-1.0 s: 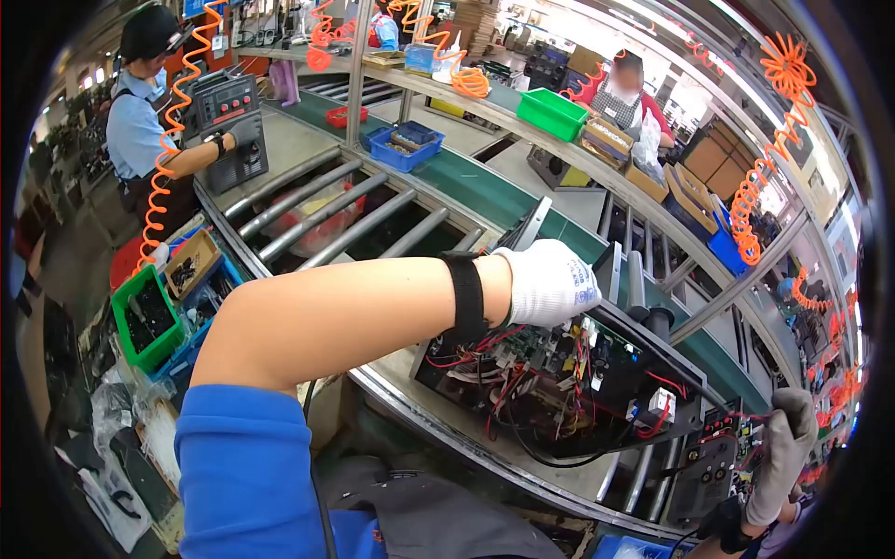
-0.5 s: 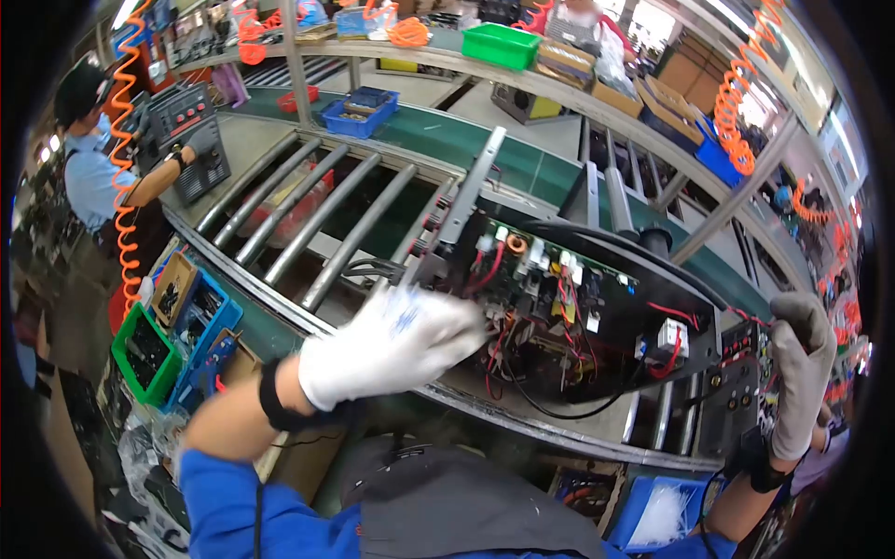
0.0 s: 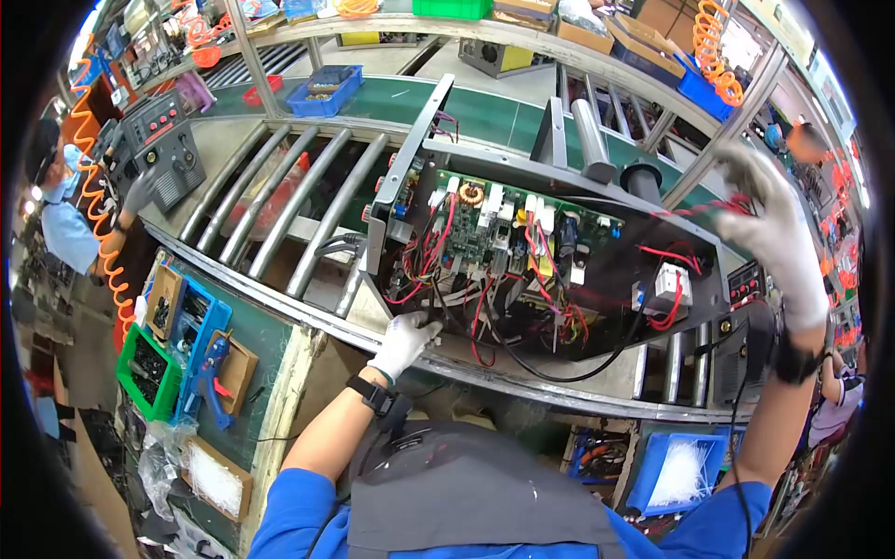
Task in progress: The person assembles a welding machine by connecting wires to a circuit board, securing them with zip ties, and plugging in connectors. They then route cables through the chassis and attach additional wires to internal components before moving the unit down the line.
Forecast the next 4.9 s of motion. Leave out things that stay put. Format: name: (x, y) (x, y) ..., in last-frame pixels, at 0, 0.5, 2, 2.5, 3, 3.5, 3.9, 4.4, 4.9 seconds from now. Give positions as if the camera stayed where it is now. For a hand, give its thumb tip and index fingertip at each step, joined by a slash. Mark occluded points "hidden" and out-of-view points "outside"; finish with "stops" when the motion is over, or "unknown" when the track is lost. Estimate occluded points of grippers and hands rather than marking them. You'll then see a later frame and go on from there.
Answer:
short black cable: (441, 305) (434, 327) (458, 312) (462, 313) (458, 316) (458, 305) (458, 304) (477, 307) hidden
left hand: (438, 325)/(432, 327) (435, 346)/(436, 349) (423, 353)/(430, 354) (417, 358)/(425, 361) (415, 360)/(422, 365) (418, 354)/(422, 353) (431, 356)/(429, 362) (402, 351)/(408, 349) (418, 323)/(412, 298)
right hand: (732, 217)/(725, 162) (428, 371)/(431, 360) (453, 326)/(456, 331) (452, 320)/(461, 328) (445, 323)/(458, 327) (445, 351)/(454, 318) (442, 346)/(451, 320) (436, 352)/(452, 321) (434, 397)/(441, 378)

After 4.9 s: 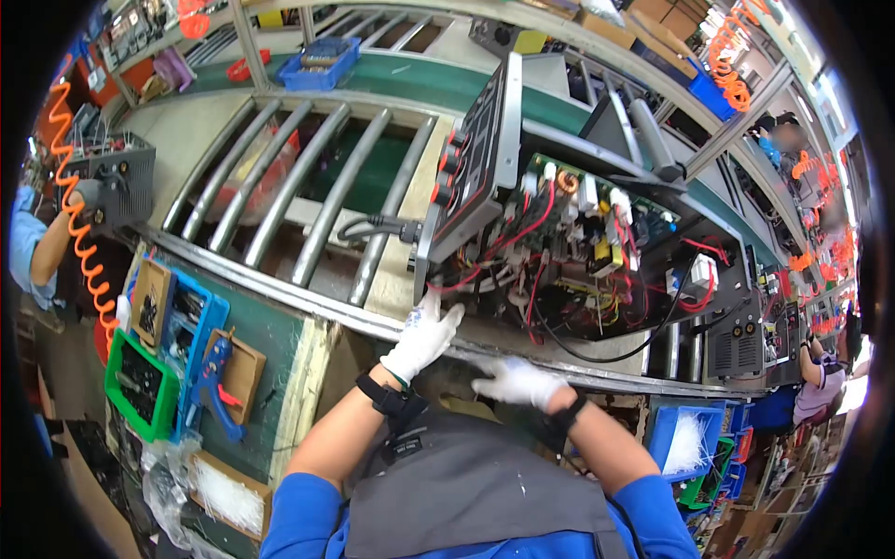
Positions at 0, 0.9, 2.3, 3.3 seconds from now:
red wire bundle: hidden (644, 205) (632, 181) hidden
left hand: (458, 311)/(445, 284) (541, 175)/(554, 112) (536, 181)/(528, 115) (558, 188)/(581, 144)
right hand: (476, 386)/(475, 365) (743, 246)/(732, 239) (620, 148)/(606, 146) (712, 410)/(704, 393)

